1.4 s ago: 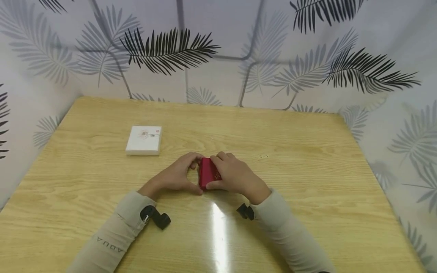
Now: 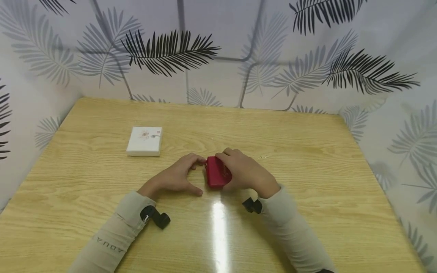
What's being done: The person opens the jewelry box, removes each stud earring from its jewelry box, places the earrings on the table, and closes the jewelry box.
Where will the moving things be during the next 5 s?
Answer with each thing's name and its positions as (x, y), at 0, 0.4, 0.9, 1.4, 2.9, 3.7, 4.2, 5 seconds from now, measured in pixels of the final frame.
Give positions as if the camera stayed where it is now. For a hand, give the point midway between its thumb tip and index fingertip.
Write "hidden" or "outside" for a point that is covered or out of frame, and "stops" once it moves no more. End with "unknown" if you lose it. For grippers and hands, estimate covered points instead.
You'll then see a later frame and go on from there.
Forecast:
red jewelry box: (218, 172) (228, 164) (237, 156) (248, 150) (254, 134) stops
white jewelry box base with black insert: (143, 153) (143, 153) (143, 153) (143, 153) (144, 154) (144, 156) (152, 159) (163, 162)
white box lid with floral print: (145, 140) (145, 140) (145, 140) (145, 140) (146, 141) (148, 142) (156, 144) (167, 147)
left hand: (207, 174) (206, 171) (186, 148) (157, 134) (147, 139) (149, 140) (155, 143) (165, 146)
right hand: (220, 169) (228, 162) (236, 154) (248, 146) (255, 132) (255, 134) (255, 134) (240, 133)

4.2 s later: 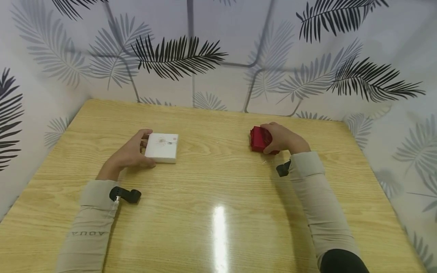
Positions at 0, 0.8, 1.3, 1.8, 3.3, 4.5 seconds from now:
white jewelry box base with black insert: (161, 160) (172, 163) (181, 166) (189, 169) (211, 181) (210, 183)
white box lid with floral print: (162, 146) (172, 149) (181, 152) (189, 155) (212, 166) (212, 168)
left hand: (161, 145) (171, 149) (178, 151) (185, 153) (206, 165) (205, 167)
right hand: (260, 138) (245, 137) (235, 144) (231, 148) (217, 163) (212, 167)

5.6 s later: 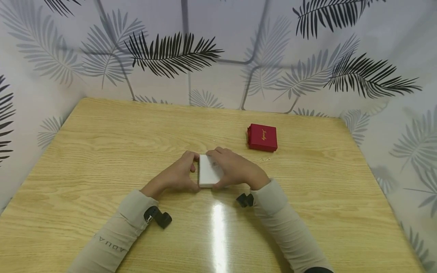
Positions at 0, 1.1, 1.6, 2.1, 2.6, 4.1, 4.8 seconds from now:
white jewelry box base with black insert: (210, 185) (211, 186) (212, 186) (215, 173) stops
white box lid with floral print: (212, 170) (213, 169) (213, 168) (218, 158) (221, 152) (226, 135) (227, 134)
right hand: (211, 169) (212, 167) (212, 166) (217, 157) (220, 151) (225, 136) (226, 135)

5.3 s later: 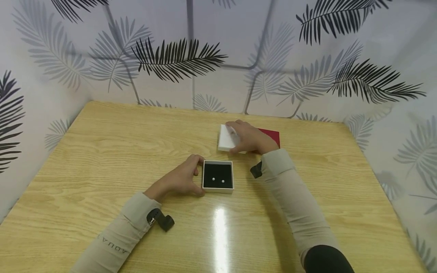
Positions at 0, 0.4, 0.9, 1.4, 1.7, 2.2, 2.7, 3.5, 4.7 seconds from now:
right hand: (228, 138) (228, 138) (229, 139) (228, 139) (228, 140) (228, 136) (224, 142) (216, 171) (216, 176)

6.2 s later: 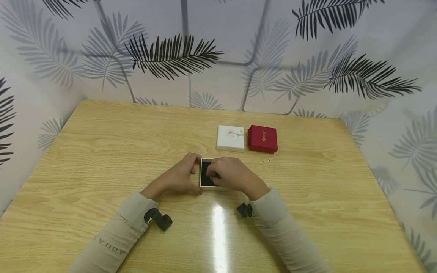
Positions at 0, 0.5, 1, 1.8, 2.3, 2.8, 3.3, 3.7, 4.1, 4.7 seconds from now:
pearl stud earring: (211, 177) hidden hidden hidden (217, 169) (220, 166) (222, 165) (224, 163) (226, 162) (230, 160)
right hand: (213, 175) (215, 175) (216, 173) (216, 171) (220, 167) (222, 165) (224, 164) (225, 162) (227, 162) (231, 159)

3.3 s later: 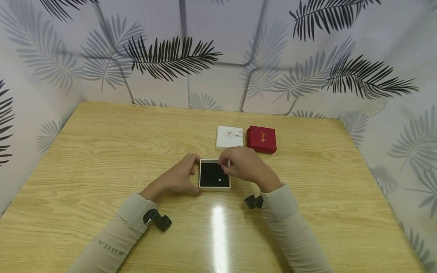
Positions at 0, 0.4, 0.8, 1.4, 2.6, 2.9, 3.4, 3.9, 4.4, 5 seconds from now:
pearl stud earring: (221, 165) (222, 163) (225, 163) (229, 160) (237, 155) (241, 154) (245, 153) (245, 154) (245, 157) (244, 158)
right hand: (223, 164) (224, 163) (226, 162) (230, 159) (237, 156) (241, 154) (245, 152) (245, 154) (245, 156) (244, 158)

